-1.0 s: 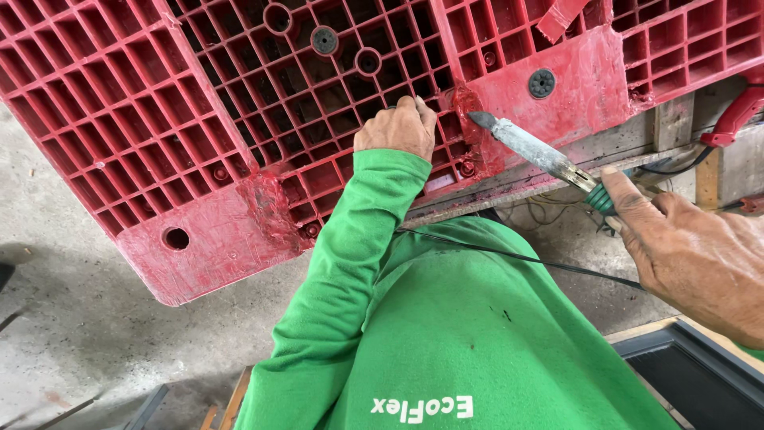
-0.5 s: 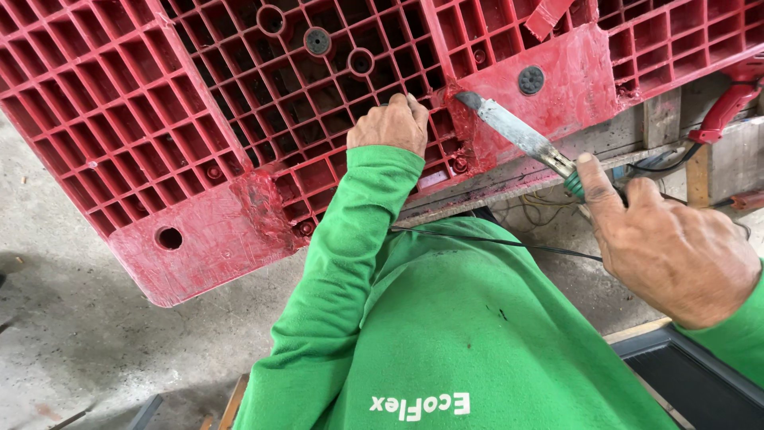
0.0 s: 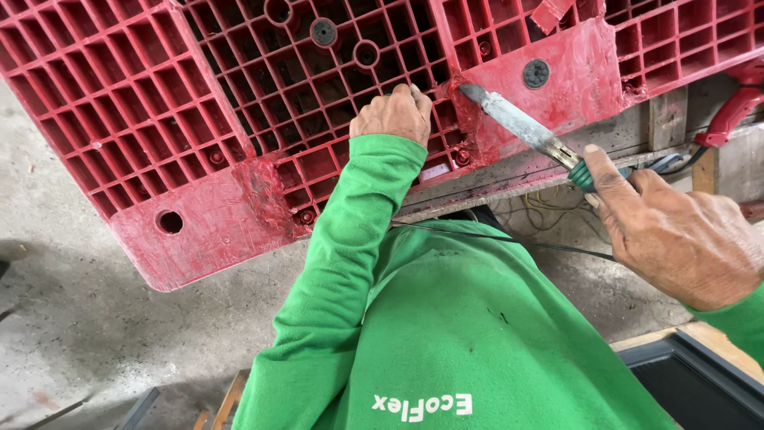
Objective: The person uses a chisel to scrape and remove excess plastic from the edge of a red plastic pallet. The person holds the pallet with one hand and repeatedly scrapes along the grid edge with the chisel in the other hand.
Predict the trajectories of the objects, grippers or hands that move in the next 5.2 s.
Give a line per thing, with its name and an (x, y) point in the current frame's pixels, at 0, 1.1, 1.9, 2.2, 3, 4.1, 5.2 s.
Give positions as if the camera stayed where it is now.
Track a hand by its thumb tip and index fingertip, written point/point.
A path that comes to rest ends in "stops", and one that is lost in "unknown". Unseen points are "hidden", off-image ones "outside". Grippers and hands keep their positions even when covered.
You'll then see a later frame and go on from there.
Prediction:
green-handled soldering iron with chisel tip: (554, 147) (532, 120) (552, 141) (550, 133) (560, 146) (552, 138) (568, 134)
left hand: (419, 88)/(405, 110) (418, 87)/(404, 110) (411, 84)/(398, 98) stops
right hand: (601, 215)/(596, 146) (586, 184)/(579, 127) (605, 192)/(597, 138) (604, 203)/(595, 137) (616, 204)/(608, 145) (608, 210)/(602, 144) (628, 184)/(617, 137)

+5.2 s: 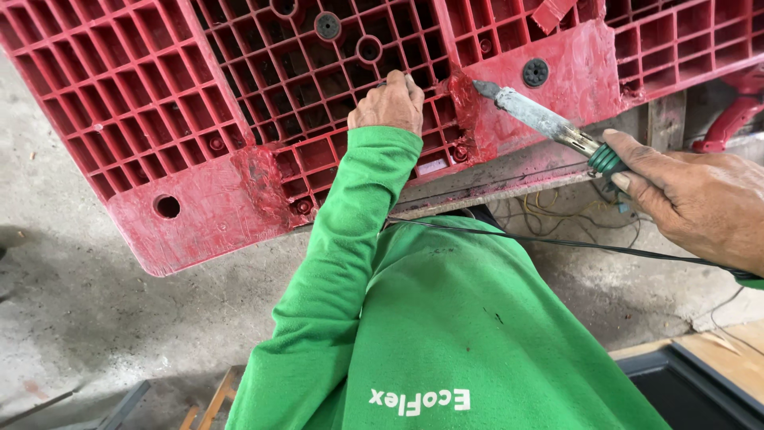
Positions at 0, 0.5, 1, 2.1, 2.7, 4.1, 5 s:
green-handled soldering iron with chisel tip: (567, 134) (562, 125) (573, 119) (569, 126) (575, 138) (570, 143) (585, 127)
right hand: (624, 185)/(614, 138) (631, 159)/(605, 117) (647, 144)/(613, 109) (645, 159)/(613, 115) (648, 178)/(622, 129) (628, 184)/(608, 130) (662, 158)/(626, 116)

